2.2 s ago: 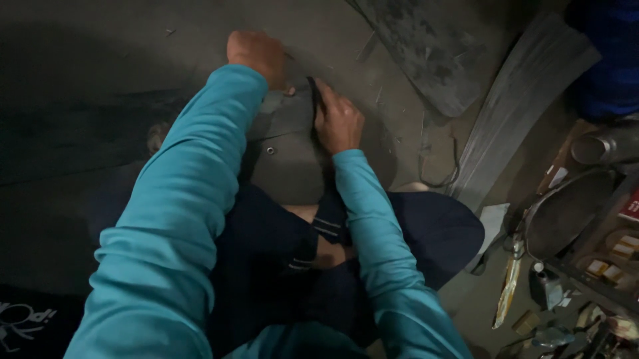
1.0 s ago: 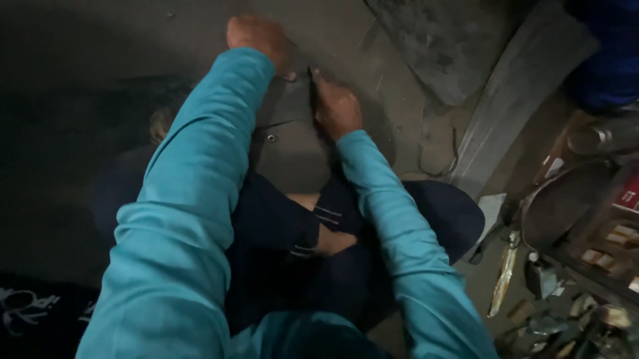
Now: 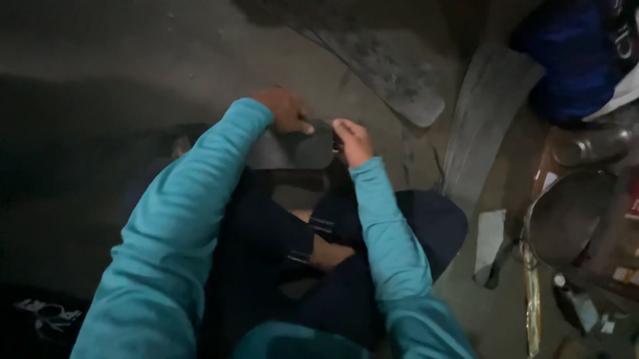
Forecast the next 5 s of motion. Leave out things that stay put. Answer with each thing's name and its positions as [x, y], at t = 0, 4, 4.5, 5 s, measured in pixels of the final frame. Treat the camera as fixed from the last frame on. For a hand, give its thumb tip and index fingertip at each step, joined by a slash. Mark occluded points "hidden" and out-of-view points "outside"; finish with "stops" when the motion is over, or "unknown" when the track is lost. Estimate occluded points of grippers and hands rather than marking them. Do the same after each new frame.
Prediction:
long gray rubber strip: [165, 145] [117, 72] [121, 76] [158, 94]
cutter blade with yellow grip: [335, 142] [300, 130] stops
left hand: [307, 131]/[299, 116] [289, 154]/[292, 146] [304, 153]/[311, 146] [323, 147]/[315, 134]

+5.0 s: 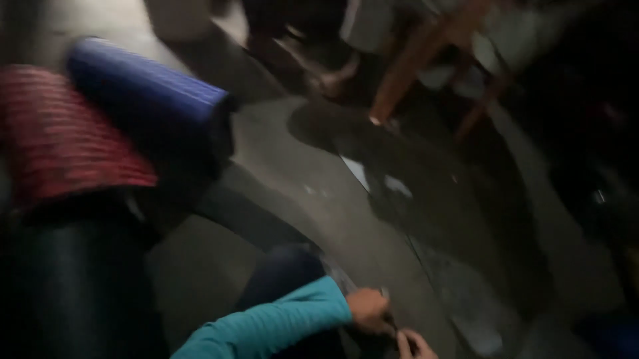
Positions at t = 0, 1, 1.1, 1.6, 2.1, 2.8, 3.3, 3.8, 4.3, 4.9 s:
long gray rubber strip: [290, 239] [333, 288] [333, 289] [335, 284] [339, 281] [338, 280] [338, 282] [341, 285] [298, 281] [349, 288]
left hand: [389, 334]/[383, 320] outside/[390, 353] outside/[387, 352] outside/[386, 351] outside/[387, 352] outside/[386, 354] outside/[381, 355] outside outside outside

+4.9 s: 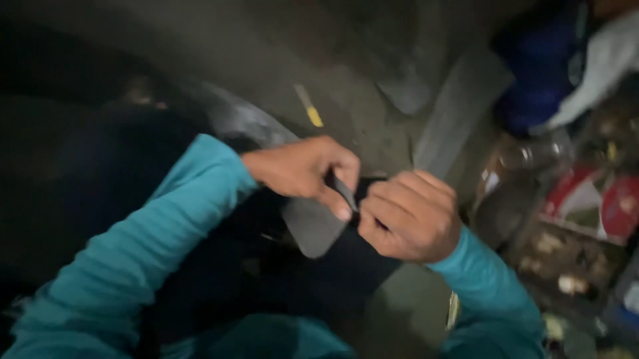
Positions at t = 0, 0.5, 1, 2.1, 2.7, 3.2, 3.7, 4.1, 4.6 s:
long gray rubber strip: [220, 110] [244, 106] [236, 110] [249, 42] outside [421, 39] stops
long gray rubber strip: [459, 105] [459, 105] [459, 105] [459, 105] [459, 105] [450, 124] [464, 119] [420, 85] [319, 6]
left hand: [343, 220]/[345, 197] [350, 218]/[348, 191] [334, 244]/[335, 220] [293, 72]/[259, 49] outside outside [371, 27]/[355, 31] [444, 68]/outside [300, 34]/outside
right hand: [365, 202]/[368, 198] [366, 210]/[370, 205] [373, 199]/[389, 203] [344, 103]/[347, 90] [488, 108]/[480, 98] [443, 145]/[475, 154] [469, 126]/[506, 139] [502, 108]/[505, 116] [414, 58]/[390, 41]

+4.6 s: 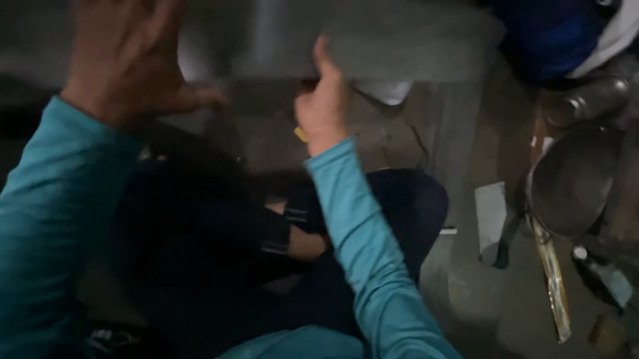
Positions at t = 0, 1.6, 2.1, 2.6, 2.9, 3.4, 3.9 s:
long gray rubber strip: [265, 38] hidden [100, 92] [100, 143] [107, 187] [119, 162] [120, 158]
cutter blade with yellow grip: [299, 133] hidden [285, 109] [256, 110] [246, 112] [243, 111] [241, 116]
right hand: [328, 44]/[309, 39] [265, 127]/[275, 128] [280, 116]/[286, 117] [265, 117]/[268, 99] [253, 126]/[253, 106] [251, 127]/[249, 106] [254, 134]/[244, 97]

